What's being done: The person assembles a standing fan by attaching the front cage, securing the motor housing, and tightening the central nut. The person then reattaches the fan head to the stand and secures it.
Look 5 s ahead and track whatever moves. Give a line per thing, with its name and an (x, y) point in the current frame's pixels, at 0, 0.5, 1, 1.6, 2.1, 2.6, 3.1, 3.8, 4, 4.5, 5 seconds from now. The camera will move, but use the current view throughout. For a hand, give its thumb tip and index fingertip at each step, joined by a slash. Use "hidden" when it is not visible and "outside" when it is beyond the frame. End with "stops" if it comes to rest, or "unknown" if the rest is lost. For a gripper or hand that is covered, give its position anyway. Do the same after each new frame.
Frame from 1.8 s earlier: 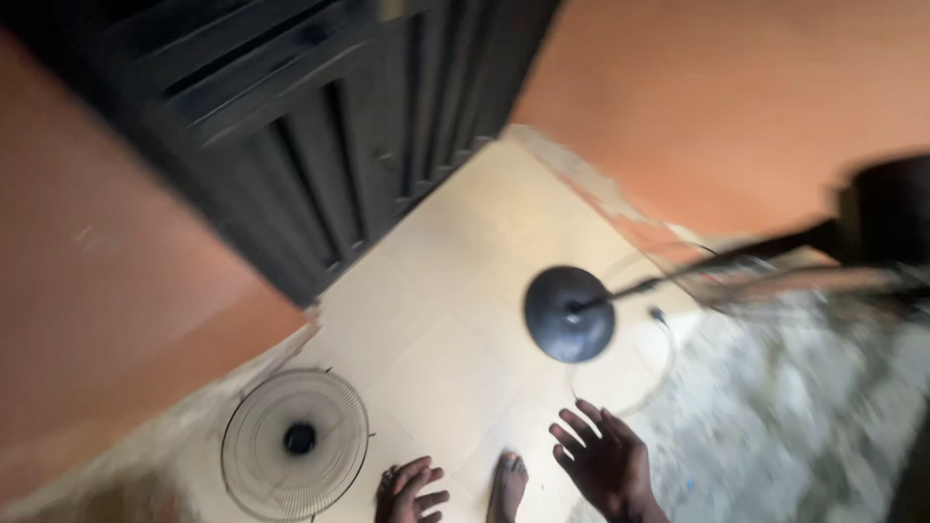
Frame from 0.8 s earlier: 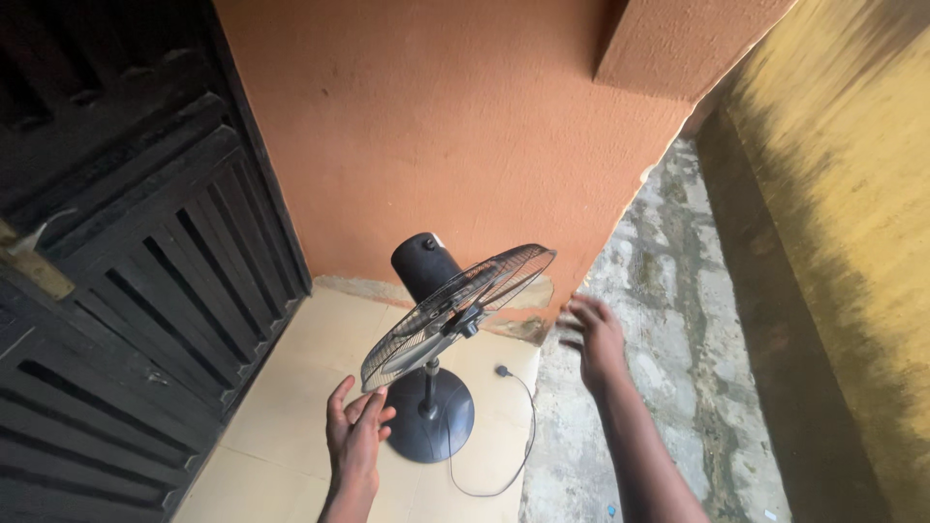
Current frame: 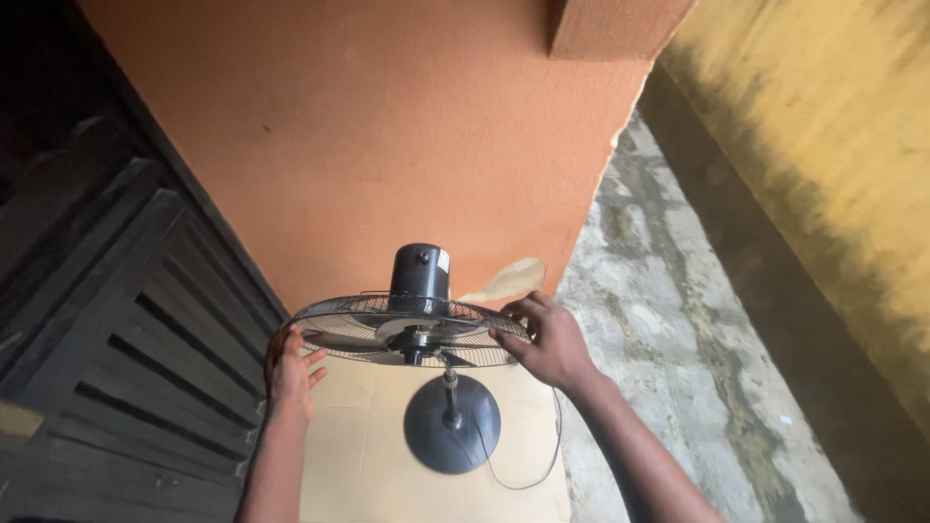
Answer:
black fan head with motor, blades and rear cage: (418, 305) (384, 296) (373, 302) (382, 322) (423, 289) (412, 335) (423, 320) (413, 333) (403, 352) (362, 431) outside
left hand: (294, 329)/(296, 325) (279, 337)/(271, 325) (263, 342)/(261, 330) (242, 379)/(232, 371) (255, 415)/(237, 406) (320, 371)/(277, 365) (317, 362)/(302, 357) (285, 363)/(268, 362) (231, 407)/(222, 401) (182, 482)/(158, 452) outside
right hand: (495, 332)/(508, 312) (484, 335)/(493, 304) (478, 347)/(485, 317) (514, 317)/(506, 313) (477, 302)/(468, 308) (427, 348)/(417, 368) (422, 332)/(409, 343) (432, 333)/(413, 345) (432, 353)/(416, 363) (432, 399)/(420, 409) (444, 405)/(426, 407)

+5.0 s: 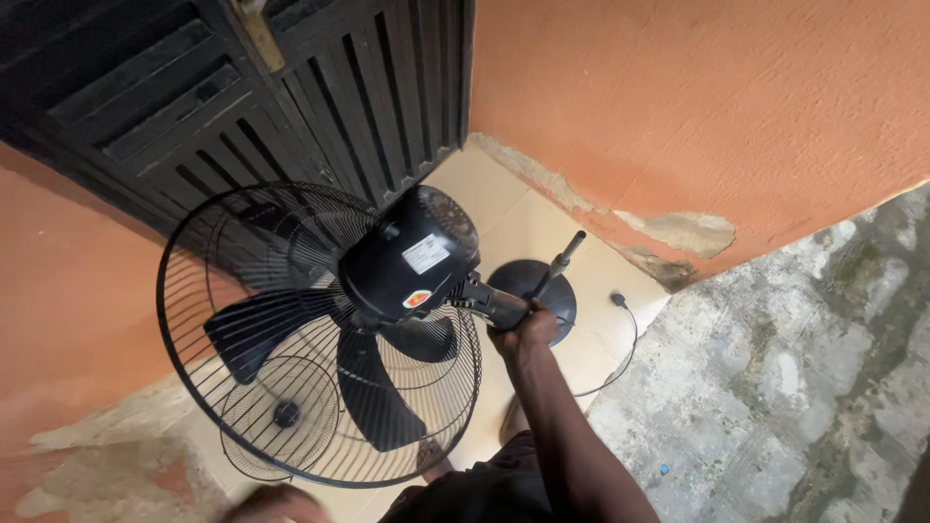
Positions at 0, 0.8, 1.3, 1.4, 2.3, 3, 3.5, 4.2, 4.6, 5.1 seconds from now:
black fan head with motor, blades and rear cage: (373, 286) (284, 341) (276, 313) (274, 301) (374, 255) (381, 258) (378, 257) (375, 255) (401, 271) (417, 266)
left hand: (325, 436)/(322, 414) (357, 357)/(387, 339) (359, 335)/(391, 316) (361, 336)/(385, 311) (389, 340)/(407, 313) (386, 344)/(405, 311) (383, 338)/(400, 304) (388, 346)/(410, 326) (413, 371)/(417, 353) (413, 356)/(410, 348)
right hand: (533, 299)/(519, 288) (537, 329)/(600, 330) (539, 377)/(557, 367) (541, 387)/(544, 375) (426, 394)/(427, 368) (431, 399)/(427, 375) (438, 392)/(419, 374) (432, 363)/(456, 406) (442, 375)/(455, 401) (468, 393)/(457, 380)

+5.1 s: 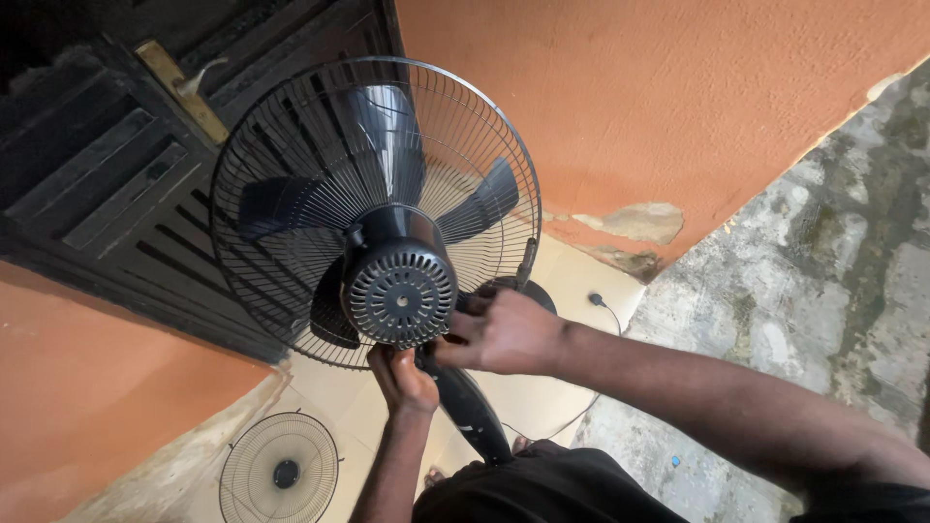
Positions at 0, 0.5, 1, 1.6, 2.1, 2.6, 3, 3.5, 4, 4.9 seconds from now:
black fan head with motor, blades and rear cage: (395, 251) (375, 252) (376, 253) (373, 254) (381, 250) stops
left hand: (406, 340)/(402, 332) (388, 345)/(394, 325) (391, 346)/(406, 332) (391, 350)/(391, 330) (405, 342)/(403, 332) (401, 344)/(395, 329) (388, 346)/(389, 328) (400, 348)/(404, 333) stops
right hand: (458, 352)/(446, 341) (442, 358)/(439, 346) (427, 359)/(432, 348) (436, 345)/(447, 349) (432, 352)/(438, 350) (455, 371)/(437, 343) (466, 378)/(450, 334) (458, 381)/(441, 365) (441, 363)/(440, 355) (443, 340)/(441, 336)

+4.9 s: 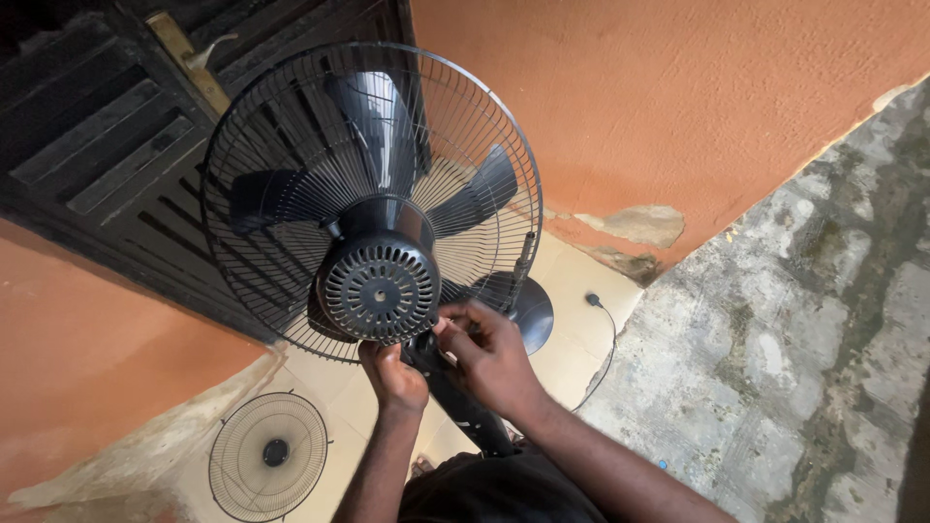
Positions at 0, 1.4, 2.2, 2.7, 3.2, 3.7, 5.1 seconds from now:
black fan head with motor, blades and rear cage: (381, 245) (340, 249) (335, 238) (362, 239) (350, 239) (353, 238) (342, 244)
left hand: (398, 342)/(398, 327) (366, 344)/(359, 335) (355, 336)/(362, 320) (368, 333)/(375, 318) (353, 327)/(376, 314) (362, 330)/(369, 316) (353, 337)/(365, 322)
right hand: (440, 337)/(439, 333) (398, 347)/(407, 337) (373, 355)/(386, 339) (379, 353)/(394, 346) (375, 362)/(380, 362) (387, 353)/(381, 346) (362, 363)/(359, 344)

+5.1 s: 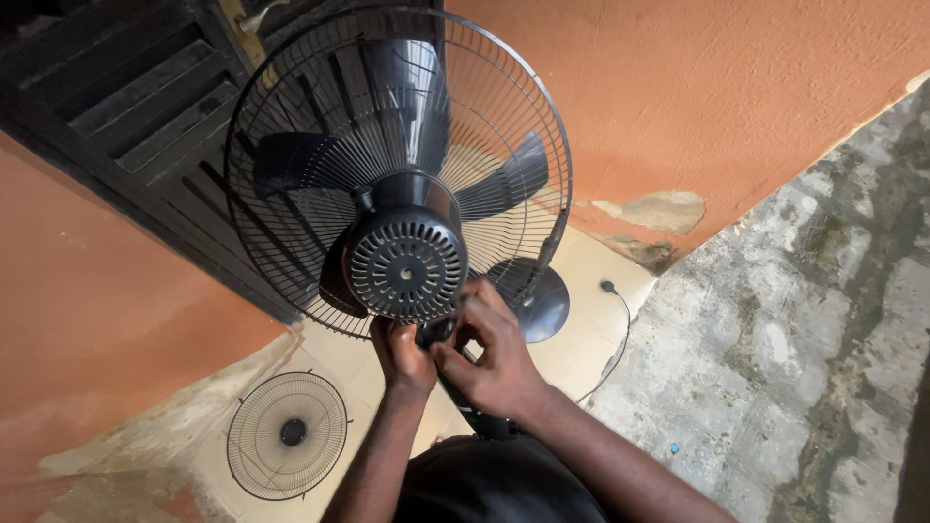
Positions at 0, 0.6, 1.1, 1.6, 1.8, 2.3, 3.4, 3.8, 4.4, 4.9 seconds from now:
right hand: (440, 341)/(437, 322) (436, 333)/(453, 329) (435, 335)/(455, 329) (453, 336)/(457, 338) (465, 340)/(467, 319) (447, 344)/(441, 339) (453, 347)/(438, 338) (438, 339)/(441, 332) (451, 345)/(436, 333) (453, 342)/(434, 328)

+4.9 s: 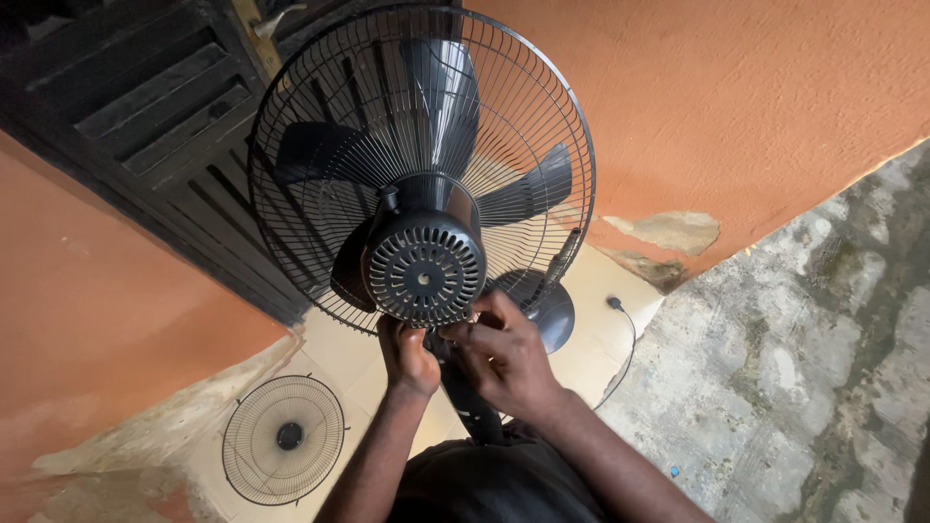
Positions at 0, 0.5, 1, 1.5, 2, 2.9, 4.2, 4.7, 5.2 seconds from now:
black fan head with motor, blades and rear cage: (424, 225) (423, 223) (429, 227) (422, 227) (420, 228) (420, 230) (436, 232) (406, 223) (406, 227)
left hand: (418, 321)/(438, 315) (415, 317)/(433, 309) (420, 320)/(432, 313) (416, 321)/(430, 314) (416, 321)/(436, 313) (415, 319)/(435, 317) (425, 323)/(438, 313) (407, 327)/(411, 299) (373, 322)/(392, 309)
right hand: (468, 347)/(452, 331) (472, 345)/(460, 320) (463, 354)/(451, 340) (447, 349)/(455, 331) (478, 349)/(461, 337) (443, 363)/(469, 359) (459, 353)/(466, 343) (450, 333)/(459, 337) (454, 347)/(463, 328)

